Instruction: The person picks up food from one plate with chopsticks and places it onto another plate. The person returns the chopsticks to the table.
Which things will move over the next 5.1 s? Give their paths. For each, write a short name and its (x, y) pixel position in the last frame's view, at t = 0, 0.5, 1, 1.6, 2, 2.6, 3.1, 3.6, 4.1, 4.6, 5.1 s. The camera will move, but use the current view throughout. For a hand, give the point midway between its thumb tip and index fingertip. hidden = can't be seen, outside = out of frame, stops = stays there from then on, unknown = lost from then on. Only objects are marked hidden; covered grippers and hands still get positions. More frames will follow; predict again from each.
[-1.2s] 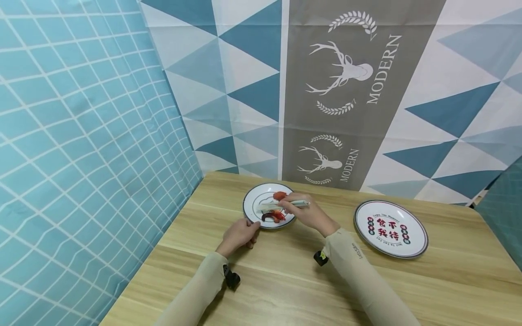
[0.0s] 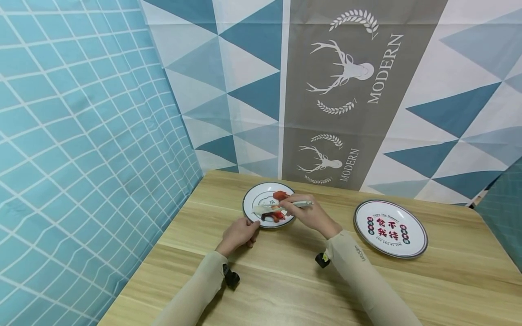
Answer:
pale green chopsticks: (288, 206) (290, 206) (305, 209) (322, 218) (334, 222) (350, 226) (350, 231) (342, 234) (336, 237) (332, 247) (325, 254)
right hand: (276, 208) (277, 208) (299, 208) (314, 219) (325, 225) (339, 230) (334, 235) (328, 241) (322, 243) (319, 254) (314, 265)

